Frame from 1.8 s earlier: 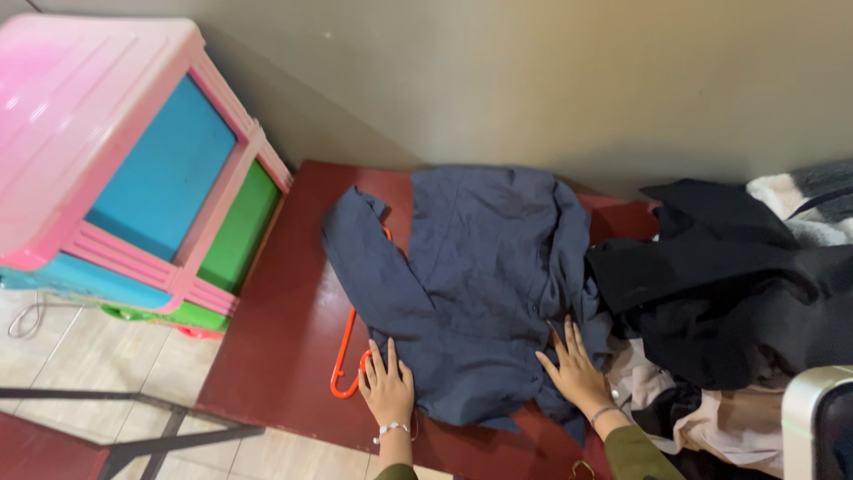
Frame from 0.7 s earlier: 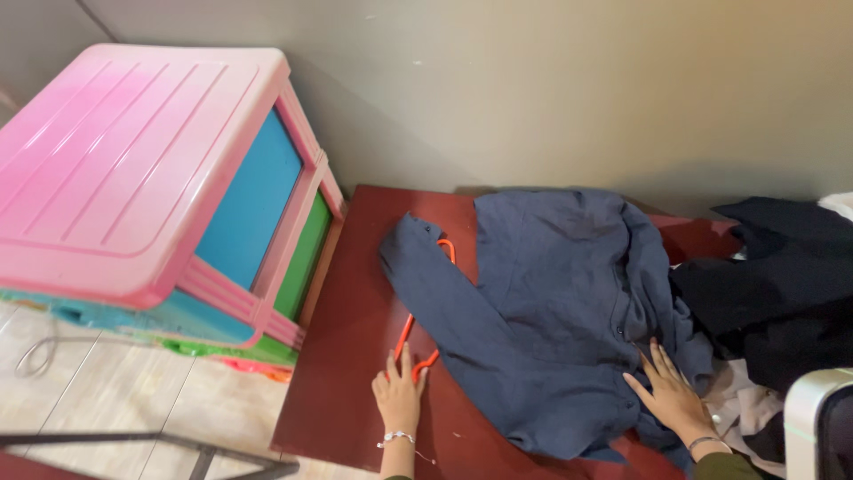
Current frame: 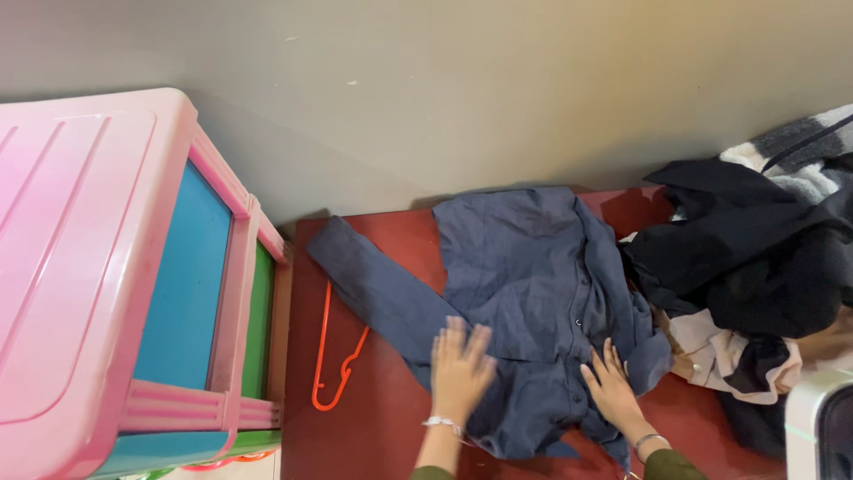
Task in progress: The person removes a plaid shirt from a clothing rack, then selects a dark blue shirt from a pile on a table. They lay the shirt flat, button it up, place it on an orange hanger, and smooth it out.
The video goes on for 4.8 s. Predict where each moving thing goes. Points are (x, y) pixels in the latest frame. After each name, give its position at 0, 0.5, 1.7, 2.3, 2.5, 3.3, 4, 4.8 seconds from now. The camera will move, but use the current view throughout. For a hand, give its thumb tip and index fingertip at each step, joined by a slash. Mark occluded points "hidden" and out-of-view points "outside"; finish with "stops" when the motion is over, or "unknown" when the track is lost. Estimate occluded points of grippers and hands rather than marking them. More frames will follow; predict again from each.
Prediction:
left hand: (484, 360)/(476, 330) (468, 357)/(467, 331) (573, 413)/(566, 405) (581, 414)/(573, 409) (580, 410)/(573, 407) (579, 407)/(567, 406) (588, 419)/(574, 417) (588, 382)/(581, 380)
right hand: (578, 366)/(590, 339) (588, 382)/(595, 364) (574, 408)/(579, 399) (577, 406)/(581, 401) (576, 406)/(581, 401) (581, 420)/(583, 411) (572, 376)/(571, 378) (579, 387)/(573, 389)

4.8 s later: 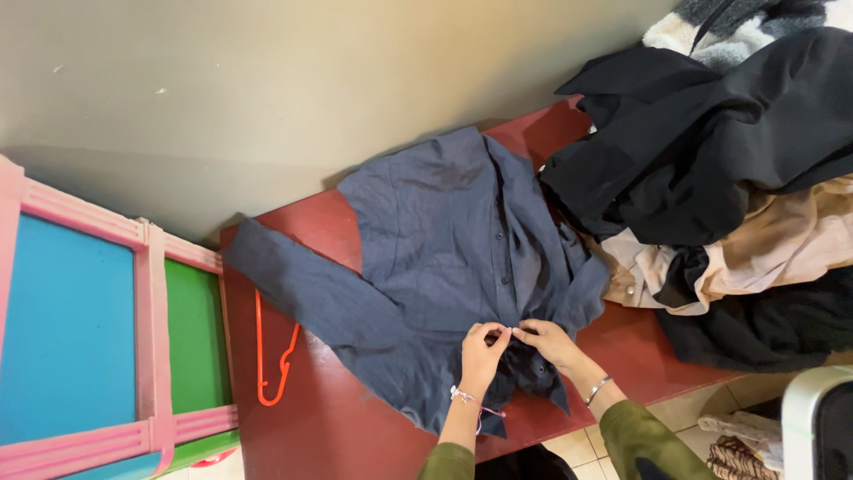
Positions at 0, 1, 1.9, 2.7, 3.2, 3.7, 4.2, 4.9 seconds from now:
dark blue button-up shirt: (453, 283) (454, 283) (449, 280) (444, 273) (446, 275) (447, 277) (445, 277) (440, 272)
left hand: (509, 330)/(504, 329) (506, 325)/(499, 326) (507, 326)/(502, 332) (498, 299)/(495, 298) (500, 301)/(502, 297) (505, 305)/(504, 304) (507, 303)/(503, 302) (489, 300)/(487, 301)
right hand: (514, 331)/(514, 333) (514, 343)/(511, 333) (505, 290)/(509, 290) (509, 299)/(514, 301) (516, 302)/(520, 305) (516, 306)/(518, 309) (513, 307)/(521, 303) (493, 276)/(502, 274)

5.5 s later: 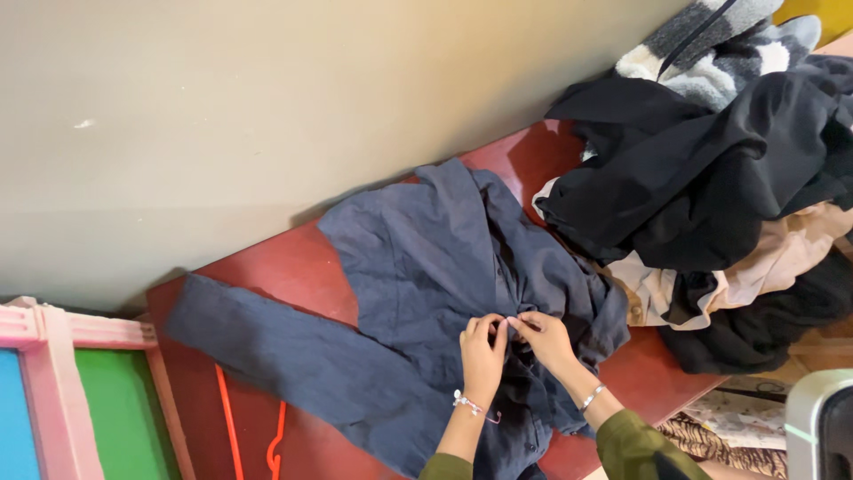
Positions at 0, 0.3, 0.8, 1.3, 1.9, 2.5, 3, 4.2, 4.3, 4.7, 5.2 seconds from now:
dark blue button-up shirt: (453, 317) (452, 321) (451, 324) (450, 329) (452, 339) stops
left hand: (505, 324)/(500, 321) (509, 324)/(505, 322) (513, 331)/(506, 332) (510, 335)/(507, 330) (514, 370)/(505, 374) (507, 362)/(494, 373) (503, 336)/(497, 334) (500, 339)/(495, 336) (500, 339)/(495, 337) (498, 338)/(496, 342) (497, 363)/(494, 367)
right hand: (513, 320)/(515, 323) (519, 319)/(520, 318) (523, 331)/(522, 330) (521, 338)/(522, 329) (513, 318)/(507, 317) (510, 323)/(507, 314) (514, 327)/(507, 330) (508, 336)/(511, 333) (510, 337)/(513, 332) (507, 346)/(508, 338) (495, 323)/(492, 324)

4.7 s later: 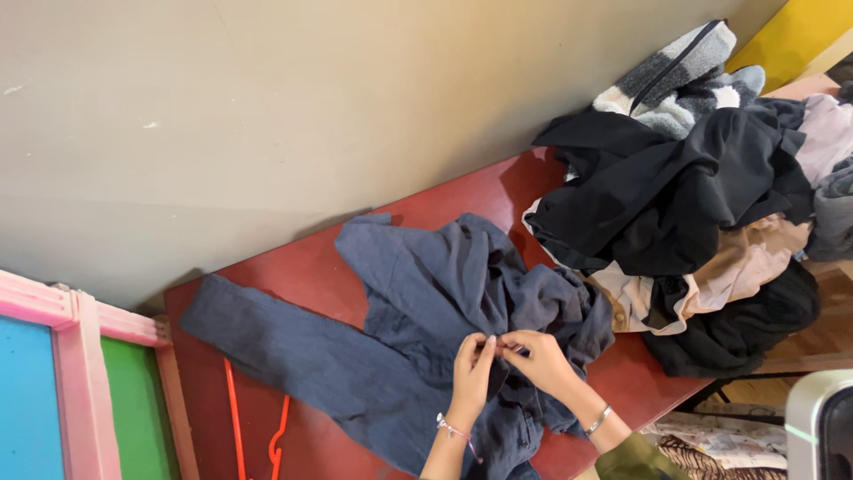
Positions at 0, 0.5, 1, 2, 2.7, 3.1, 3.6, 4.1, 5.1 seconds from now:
dark blue button-up shirt: (448, 344) (449, 346) (451, 348) (447, 345) (445, 345) (448, 343) (451, 334) (449, 324) (457, 348)
left hand: (493, 341)/(491, 346) (493, 364)/(490, 369) (484, 362)/(474, 368) (497, 343)/(494, 344) (496, 345)/(497, 337) (483, 339)/(480, 335) (464, 365)/(456, 351) (429, 356)/(430, 345) (431, 447)/(423, 435)
right hand: (502, 349)/(503, 342) (490, 330)/(487, 332) (493, 330)/(490, 333) (505, 340)/(504, 345) (506, 342)/(508, 337) (511, 335)/(503, 324) (529, 385)/(535, 359) (574, 331)/(579, 324) (601, 401)/(593, 389)

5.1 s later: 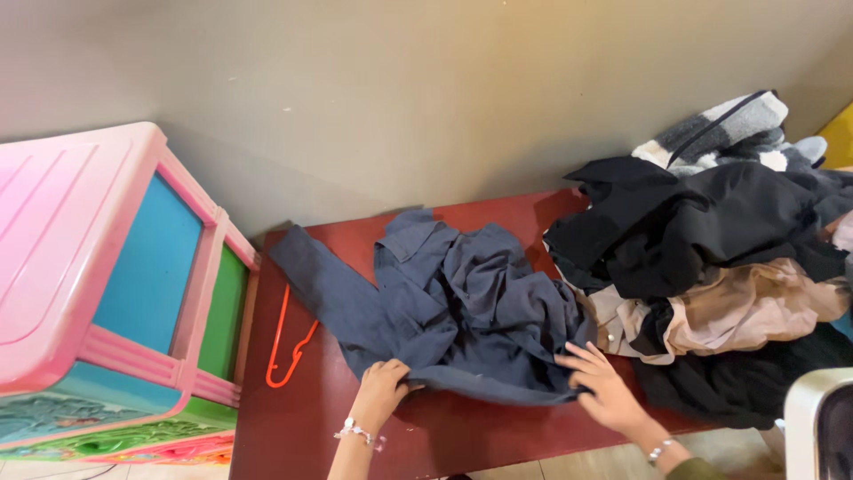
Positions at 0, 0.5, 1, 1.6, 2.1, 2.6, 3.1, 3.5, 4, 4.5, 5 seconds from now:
dark blue button-up shirt: (453, 313) (451, 349) (496, 108) (457, 280) (447, 309) stops
orange plastic hanger: (291, 317) (291, 317) (291, 317) (291, 317) (291, 317) (291, 317) (291, 317) (291, 317) (291, 317) (309, 319) (277, 302)
left hand: (413, 385)/(409, 373) (424, 431)/(414, 411) (299, 31)/outside (388, 377)/(403, 368) (411, 391)/(407, 389) (452, 371)/(420, 342) (452, 369)/(421, 341) (453, 370)/(425, 341) (443, 383)/(427, 360) (313, 365)/(283, 346) (259, 377)/(240, 339)
right hand: (571, 398)/(567, 386) (622, 452)/(612, 419) (764, 43)/outside (578, 360)/(560, 344) (519, 369)/(527, 363) (507, 345)/(524, 317) (507, 339)/(519, 315) (484, 368)/(490, 336) (465, 383)/(466, 351) stops

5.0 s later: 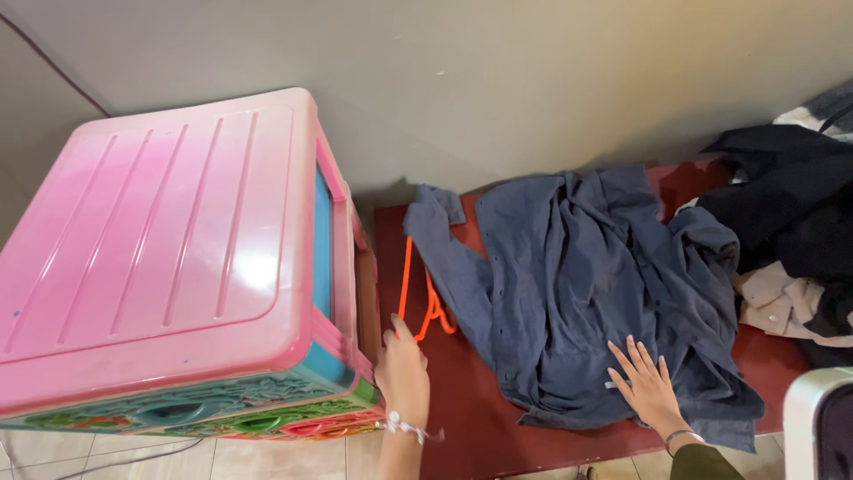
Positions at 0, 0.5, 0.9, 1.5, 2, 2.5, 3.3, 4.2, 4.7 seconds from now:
dark blue button-up shirt: (593, 300) (593, 300) (593, 300) (593, 300) (596, 296) (610, 298) (588, 295) (604, 290) (604, 286)
orange plastic hanger: (418, 280) (402, 377) (433, 287) (604, 359) (600, 343) (602, 339) (620, 356) (611, 336) (611, 336)
left hand: (415, 358)/(392, 318) (368, 449)/(344, 401) (410, 404)/(371, 353) (545, 378)/(545, 334) (501, 365)/(482, 367) (573, 342)/(554, 325) (617, 402)/(618, 380) (631, 416)/(631, 403) (592, 416)/(609, 385)
right hand: (607, 371)/(609, 337) (606, 370)/(608, 336) (622, 365)/(628, 336) (629, 420)/(628, 388) (630, 416)/(627, 371) (617, 408)/(616, 369) (704, 354)/(711, 349) (635, 402)/(634, 391) (662, 414)/(665, 391)

